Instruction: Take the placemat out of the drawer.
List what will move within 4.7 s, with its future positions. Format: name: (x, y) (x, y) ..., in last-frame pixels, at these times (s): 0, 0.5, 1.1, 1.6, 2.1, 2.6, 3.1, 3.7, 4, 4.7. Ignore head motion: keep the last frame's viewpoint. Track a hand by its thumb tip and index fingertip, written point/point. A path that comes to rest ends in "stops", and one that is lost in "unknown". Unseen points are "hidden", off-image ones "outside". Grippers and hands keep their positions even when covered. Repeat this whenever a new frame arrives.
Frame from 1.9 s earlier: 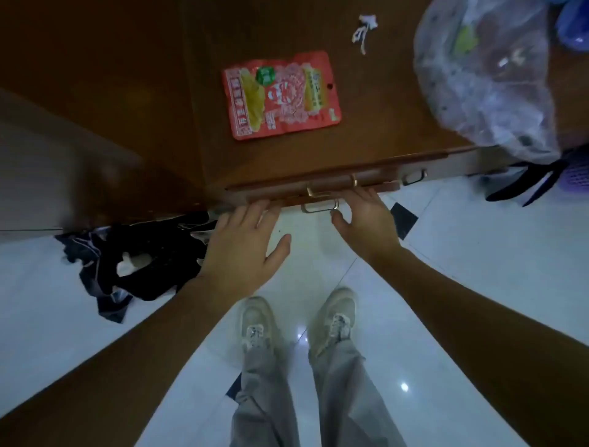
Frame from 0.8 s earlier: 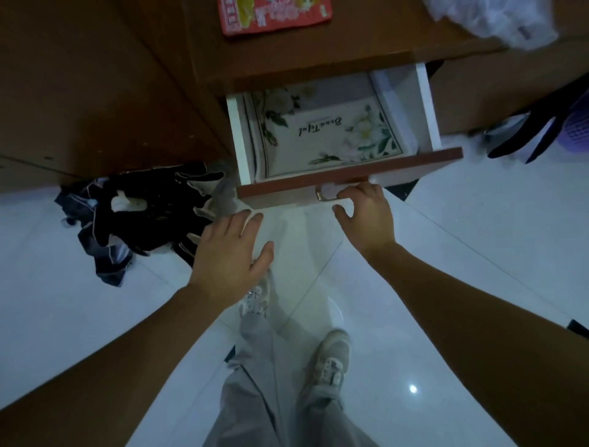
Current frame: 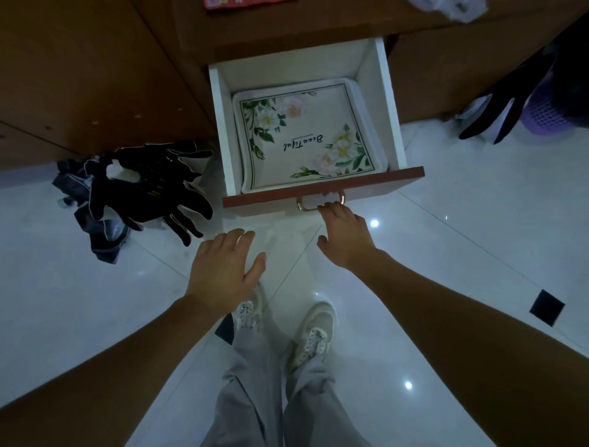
white floral 'Beautiful' placemat: (306, 139) (306, 139) (306, 139) (306, 139) (306, 134) (306, 136) (309, 132) (310, 131) (311, 130) (307, 124)
stack of pink floral placemats: hidden hidden hidden hidden hidden hidden hidden (278, 183) (276, 180) (285, 126)
left hand: (261, 255)/(248, 241) (265, 209)/(250, 188) (235, 149)/(223, 147) (221, 141)/(210, 145) (245, 195)/(223, 196) (259, 208)/(229, 202) (269, 208)/(232, 199) (271, 204)/(232, 198) (270, 203)/(230, 198) (251, 170)/(215, 185)
right hand: (321, 235)/(321, 207) (351, 199)/(353, 168) (300, 111)/(297, 86) (259, 98)/(251, 86) (254, 181)/(244, 180) (258, 189)/(244, 197) (265, 178)/(252, 189) (269, 175)/(261, 172) (268, 172)/(264, 167) (228, 72)/(227, 63)

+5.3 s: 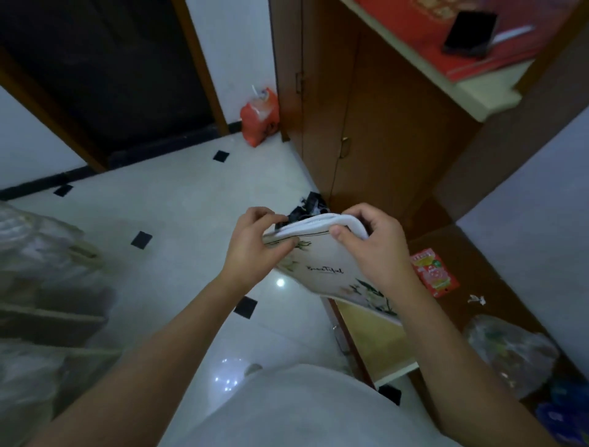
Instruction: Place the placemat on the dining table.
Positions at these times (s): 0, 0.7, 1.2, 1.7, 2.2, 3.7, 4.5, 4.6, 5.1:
white floral 'Beautiful' placemat: (327, 267) (107, 192) (13, 229) outside outside outside outside outside outside
stack of pink floral placemats: (318, 221) outside outside outside hidden outside outside outside outside
left hand: (293, 240)/(287, 223) (62, 188)/(58, 186) outside outside outside outside outside outside outside
right hand: (332, 227)/(337, 224) (131, 116)/(137, 116) (33, 134)/(41, 140) outside outside outside outside outside outside

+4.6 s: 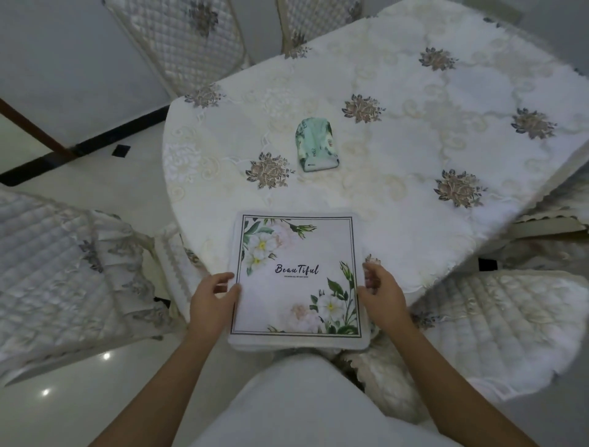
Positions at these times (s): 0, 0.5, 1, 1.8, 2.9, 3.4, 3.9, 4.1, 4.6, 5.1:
white floral 'Beautiful' placemat: (297, 274) (301, 283) (337, 234) outside outside outside outside outside outside outside
left hand: (237, 284)/(234, 275) (243, 297)/(240, 282) (261, 221)/(264, 207) (488, 415)/(516, 410) outside outside outside outside outside outside
right hand: (358, 288)/(362, 266) (359, 296)/(359, 277) (413, 266)/(421, 241) outside outside outside outside outside outside outside

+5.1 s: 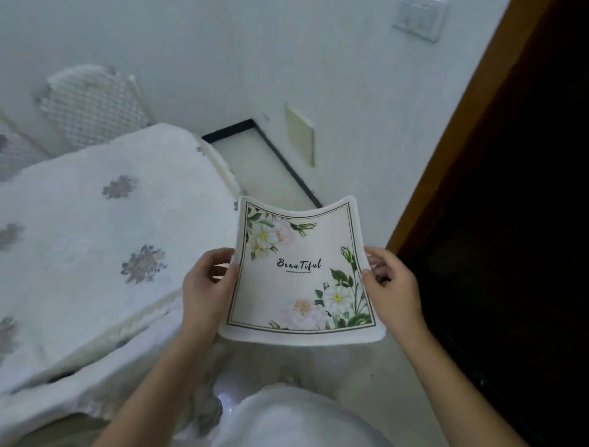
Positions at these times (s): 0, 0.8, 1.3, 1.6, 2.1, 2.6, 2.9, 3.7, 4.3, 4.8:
white floral 'Beautiful' placemat: (299, 268) (284, 156) (224, 146) (192, 148) (215, 98) (194, 65) (166, 56) (93, 29) (61, 46) (56, 70)
left hand: (236, 258)/(237, 255) (242, 156)/(241, 147) (187, 166)/(182, 158) (160, 172)/(154, 162) (187, 110)/(183, 105) (171, 74)/(168, 65) (145, 68)/(140, 62) (78, 40)/(72, 32) (70, 57)/(64, 55) (74, 75)/(69, 73)
right hand: (364, 272)/(364, 250) (327, 160)/(326, 144) (254, 131)/(245, 121) (219, 131)/(208, 121) (242, 89)/(235, 80) (217, 59)/(210, 53) (187, 46)/(179, 40) (106, 22)/(96, 16) (52, 36)/(38, 33) (36, 66)/(25, 66)

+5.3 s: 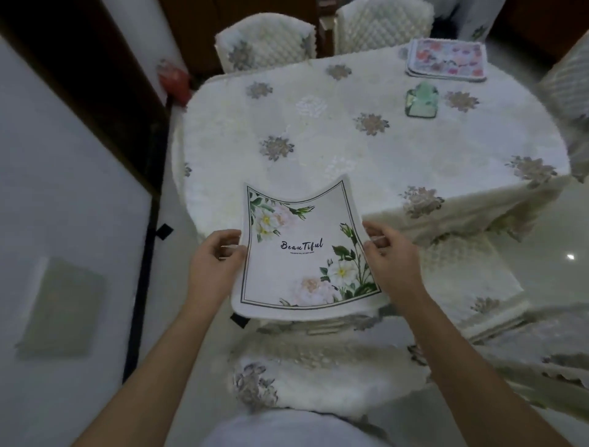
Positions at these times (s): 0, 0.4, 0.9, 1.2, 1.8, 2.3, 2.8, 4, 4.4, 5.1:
white floral 'Beautiful' placemat: (302, 248) (267, 218) (277, 184) (282, 180) (283, 181) (286, 181) (296, 181) stops
left hand: (242, 248)/(241, 235) (211, 232)/(209, 216) (234, 191)/(234, 179) (239, 198)/(235, 189) (241, 199)/(237, 190) (245, 201)/(239, 188) (256, 201)/(250, 187) (267, 168)/(264, 162) (274, 166)/(271, 158) (267, 164)/(265, 161)
right hand: (367, 242)/(366, 223) (323, 201)/(320, 188) (324, 178)/(323, 169) (330, 179)/(328, 170) (330, 182)/(329, 173) (335, 181)/(333, 173) (344, 183)/(343, 173) (309, 163)/(306, 151) (303, 161)/(298, 151) (315, 157)/(313, 147)

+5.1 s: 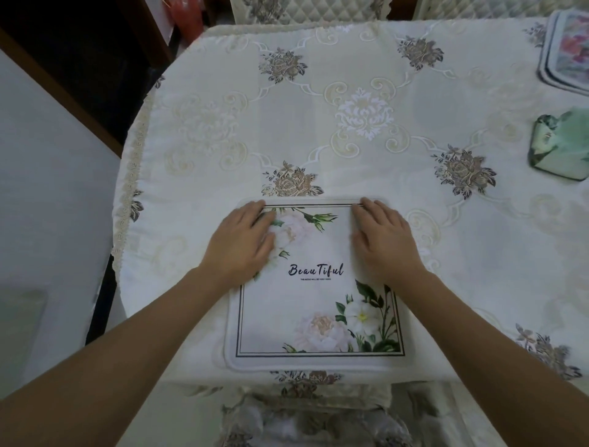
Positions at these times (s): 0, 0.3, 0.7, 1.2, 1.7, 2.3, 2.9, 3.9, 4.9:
white floral 'Beautiful' placemat: (316, 274) (316, 274) (316, 274) (317, 274) (317, 274) (317, 281) (317, 286) (316, 288) (317, 280)
left hand: (270, 233)/(268, 215) (300, 227)/(299, 209) (266, 229)/(262, 207) (262, 253)/(253, 226) (263, 241)/(251, 215) (258, 361)/(248, 321) (295, 402)/(283, 366) (274, 413)/(265, 372) (261, 357)/(250, 325)
right hand: (358, 230)/(357, 205) (330, 227)/(328, 206) (362, 228)/(363, 204) (370, 251)/(373, 222) (366, 241)/(373, 213) (381, 366)/(386, 329) (334, 404)/(332, 364) (375, 406)/(378, 365) (382, 356)/(388, 320)

